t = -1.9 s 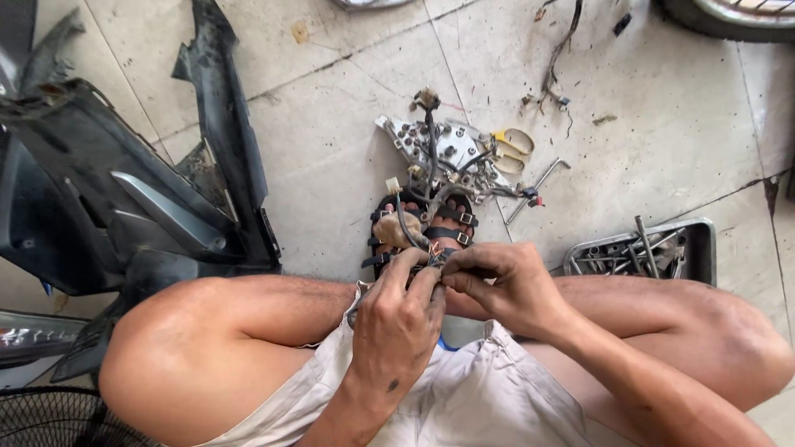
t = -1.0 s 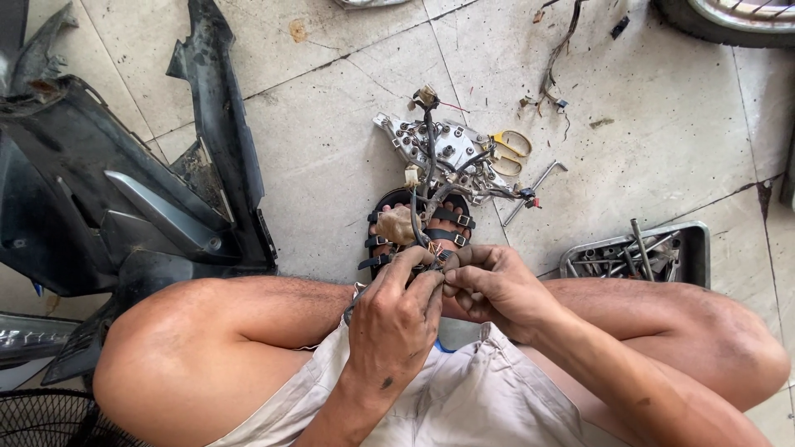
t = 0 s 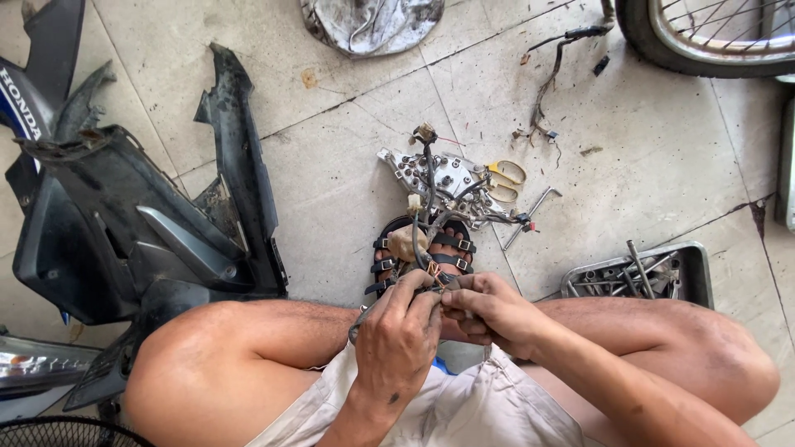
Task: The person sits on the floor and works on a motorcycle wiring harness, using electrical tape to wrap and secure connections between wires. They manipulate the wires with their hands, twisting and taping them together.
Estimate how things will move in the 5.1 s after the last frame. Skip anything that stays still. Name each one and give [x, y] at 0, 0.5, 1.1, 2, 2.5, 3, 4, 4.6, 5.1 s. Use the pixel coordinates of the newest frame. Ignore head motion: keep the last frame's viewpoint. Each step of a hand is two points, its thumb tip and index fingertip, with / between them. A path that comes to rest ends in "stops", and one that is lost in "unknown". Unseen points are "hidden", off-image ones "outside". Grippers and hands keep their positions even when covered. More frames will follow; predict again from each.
left hand: [434, 306]/[434, 301] [430, 309]/[434, 296] [433, 315]/[437, 299] [431, 310]/[432, 292] [430, 313]/[431, 288] [423, 299]/[422, 282] stops
right hand: [446, 301]/[452, 309] [456, 309]/[445, 294] [451, 300]/[450, 304] [453, 297]/[461, 308] [457, 303]/[449, 287] [463, 286]/[451, 267] [455, 292]/[440, 278] [460, 284]/[443, 264] [443, 260]/[451, 291]

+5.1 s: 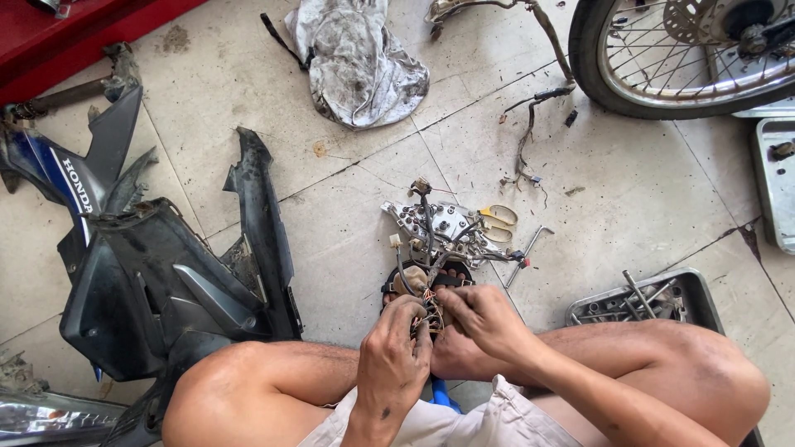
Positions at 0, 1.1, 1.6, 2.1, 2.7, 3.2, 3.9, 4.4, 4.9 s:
wiring harness with white instrument plate: [432, 263] [437, 263] [438, 264] [441, 263] [457, 263] [459, 262] [432, 262] [425, 253] [464, 249]
left hand: [422, 331]/[420, 311] [420, 328]/[418, 312] [421, 331]/[419, 312] [418, 329]/[418, 314] [421, 331]/[428, 317] [436, 339]/[438, 316] [389, 326]/[386, 317] [371, 277]/[365, 267] unknown
right hand: [440, 296]/[451, 325] [449, 302]/[455, 307] [446, 323]/[433, 306] [443, 307]/[435, 300] [439, 323]/[432, 313] [453, 331]/[452, 320] [515, 239]/[519, 224] [705, 320]/[709, 290] [518, 404]/[516, 393]

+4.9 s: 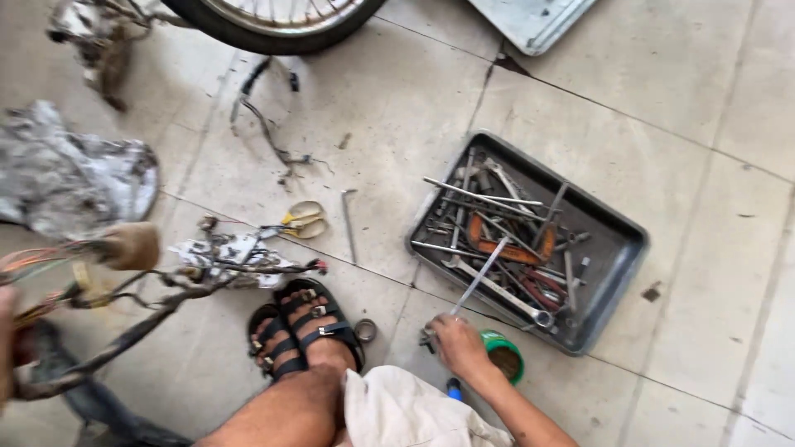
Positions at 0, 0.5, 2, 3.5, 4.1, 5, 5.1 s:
wiring harness with white instrument plate: [188, 291] [153, 274] [119, 304] [89, 295] [89, 287] [105, 290] [113, 291]
roll of black electrical tape: [365, 330] [387, 319] [27, 243] outside outside [16, 249] [19, 251]
right hand: [437, 336]/[431, 327] [394, 327]/[389, 317] [27, 280]/[28, 223] [61, 252]/outside [70, 247]/outside [71, 243]/[38, 228] [69, 246]/[35, 230]

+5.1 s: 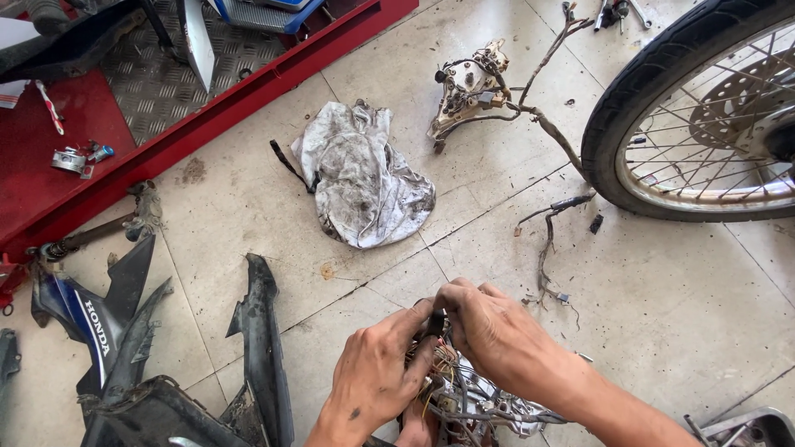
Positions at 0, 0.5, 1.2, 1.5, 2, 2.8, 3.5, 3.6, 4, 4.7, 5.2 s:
wiring harness with white instrument plate: [460, 387] [460, 389] [448, 390] [449, 388] [466, 387] [460, 383] [441, 388] [441, 389] [449, 391] [455, 395] [446, 397]
roll of black electrical tape: [437, 322] [431, 320] [418, 312] [413, 307] [427, 318] [428, 291] [445, 273] stops
left hand: [427, 342]/[436, 298] [427, 339]/[436, 311] [428, 329]/[416, 315] [428, 317]/[421, 331] [430, 319]/[430, 328] [416, 320]/[402, 305] [400, 369]/[409, 358] [401, 370]/[410, 354] [391, 377]/[405, 349] [407, 379]/[421, 351] [391, 369]/[394, 347]
right hand: [449, 322]/[444, 301] [443, 301]/[440, 271] [418, 309]/[413, 301] [411, 310]/[407, 297] [419, 254]/[417, 254] [436, 290]/[440, 267] [424, 351]/[414, 330] [421, 348]/[412, 328] [421, 342]/[408, 327] [410, 338]/[390, 323] [409, 353]/[389, 327]

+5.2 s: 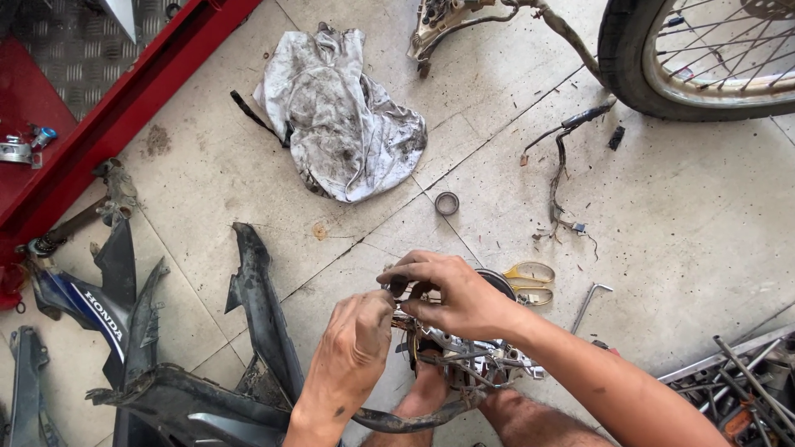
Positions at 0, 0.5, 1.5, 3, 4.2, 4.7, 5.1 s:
wiring harness with white instrument plate: [447, 350] [443, 357] [434, 354] [425, 360] [423, 352] [423, 349] [428, 350]
strip of black electrical tape: hidden hidden [397, 289] [390, 292] [380, 289] [380, 281] [389, 307]
left hand: [389, 322]/[385, 305] [389, 322]/[383, 303] [379, 320]/[373, 270] [382, 313]/[374, 278] [381, 312]/[359, 282] [383, 310]/[379, 289] [375, 317]/[382, 288]
right hand: [404, 308]/[379, 282] [407, 318]/[384, 284] [401, 319]/[382, 268] [408, 318]/[385, 263] [401, 311]/[390, 299] [405, 311]/[389, 291] [404, 313]/[396, 301]

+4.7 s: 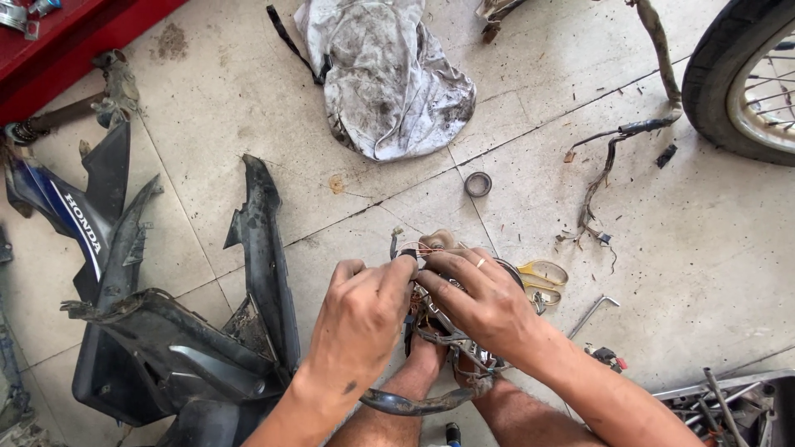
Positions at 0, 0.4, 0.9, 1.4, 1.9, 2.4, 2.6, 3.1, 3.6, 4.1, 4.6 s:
strip of black electrical tape: [409, 256] [414, 285] [414, 283] [415, 281] [415, 279] [406, 277] [404, 270] hidden hidden hidden [418, 289]
left hand: [407, 287]/[410, 265] [395, 293]/[407, 264] [382, 300]/[407, 256] [384, 304]/[410, 255] [414, 306]/[412, 249] [402, 283]/[395, 264] [400, 294]/[408, 286] [386, 294]/[397, 290] [396, 307]/[407, 295] [405, 322]/[413, 305] [404, 316]/[406, 306]
right hand: [427, 292]/[417, 269] [432, 295]/[427, 281] [431, 293]/[418, 276] [435, 297]/[424, 282] [428, 292]/[420, 270] [431, 294]/[428, 269] [432, 291]/[426, 270] [428, 294]/[425, 273] [427, 301]/[420, 287] [425, 312]/[430, 304] [431, 303]/[429, 293]

